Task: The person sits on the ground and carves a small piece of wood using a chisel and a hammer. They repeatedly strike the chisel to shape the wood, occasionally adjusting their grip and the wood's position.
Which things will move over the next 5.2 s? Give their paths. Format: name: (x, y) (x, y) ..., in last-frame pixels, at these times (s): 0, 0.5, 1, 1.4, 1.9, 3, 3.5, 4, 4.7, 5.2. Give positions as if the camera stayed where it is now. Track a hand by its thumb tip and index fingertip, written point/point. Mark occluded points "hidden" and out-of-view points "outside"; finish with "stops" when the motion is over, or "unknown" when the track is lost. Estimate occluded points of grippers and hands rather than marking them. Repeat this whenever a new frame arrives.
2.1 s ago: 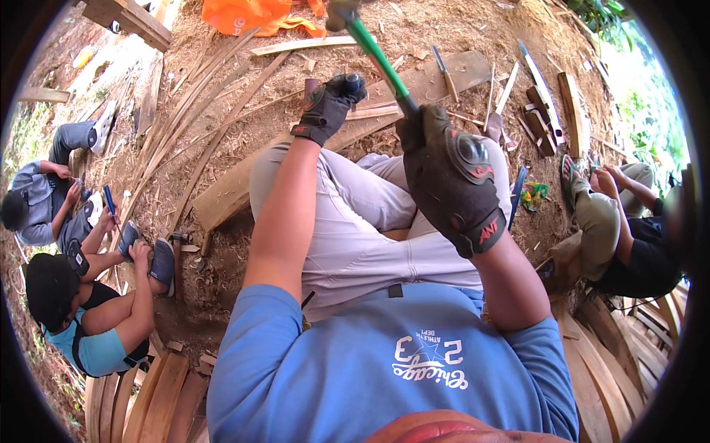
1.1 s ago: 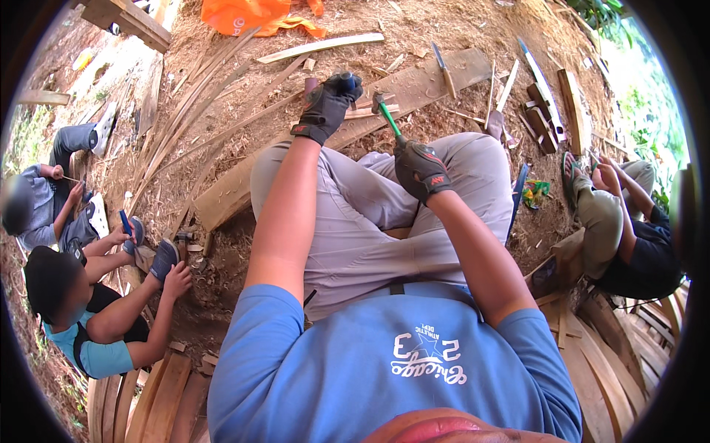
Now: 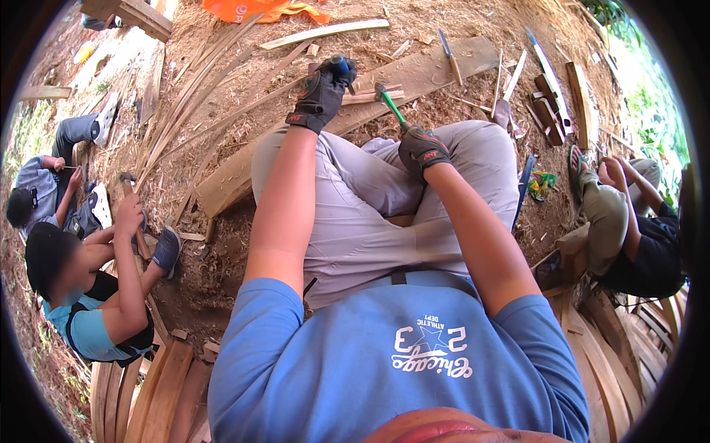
green-handled hammer: (393, 107) (393, 108) (425, 25) (408, 26) (380, 51) (409, 77) (393, 109) (394, 108) (393, 108) (391, 83)
left hand: (351, 71)/(352, 67) (355, 73)/(356, 70) (354, 68)/(356, 68) (352, 69)/(356, 70) (359, 73)/(362, 69) (354, 75)/(355, 74) (365, 82)/(360, 77) (347, 80)/(342, 74) (356, 84)/(351, 75) (353, 78)/(353, 74)
right hand: (408, 144)/(414, 140) (408, 143)/(414, 141) (413, 68)/(427, 81) (406, 75)/(420, 82) (405, 100)/(418, 103) (418, 123)/(424, 129) (405, 136)/(407, 140) (408, 144)/(411, 142) (407, 144)/(410, 142) (406, 117)/(414, 121)

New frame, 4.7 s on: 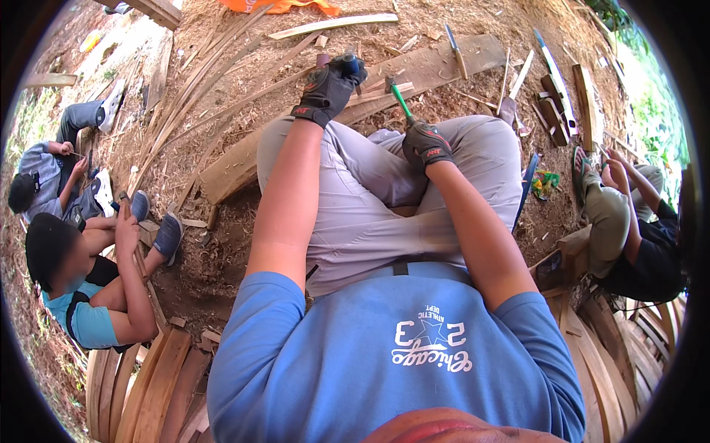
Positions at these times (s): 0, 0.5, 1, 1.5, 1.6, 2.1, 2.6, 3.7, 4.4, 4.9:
green-handled hammer: (401, 101) (399, 75) (395, 40) (406, 17) (385, 57) (394, 48) (441, 17) (393, 105) (399, 101) (398, 99)
right hand: (413, 136)/(416, 135) (413, 108)/(421, 113) (413, 93)/(424, 100) (411, 87)/(426, 91) (413, 101)/(426, 100) (416, 99)/(432, 105) (423, 86)/(436, 90) (401, 133)/(406, 139) (407, 136)/(410, 134) (408, 133)/(410, 132)

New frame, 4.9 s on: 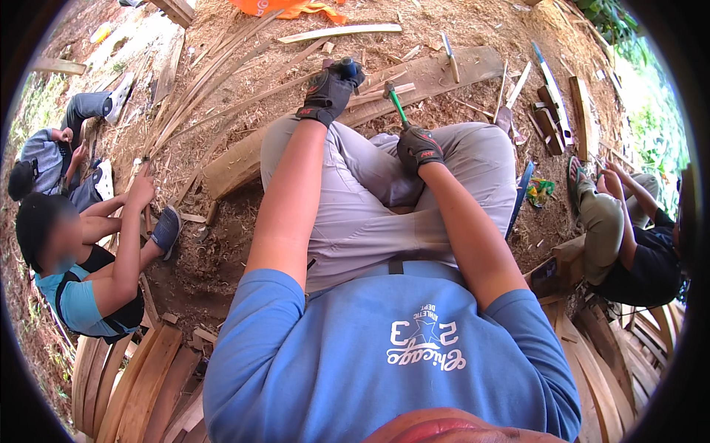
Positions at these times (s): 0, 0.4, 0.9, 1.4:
green-handled hammer: (397, 105) (397, 105) (396, 104) (394, 33)
right hand: (405, 137)/(408, 137) (404, 142)/(409, 138) (403, 137)/(408, 138) (407, 88)/(416, 96)

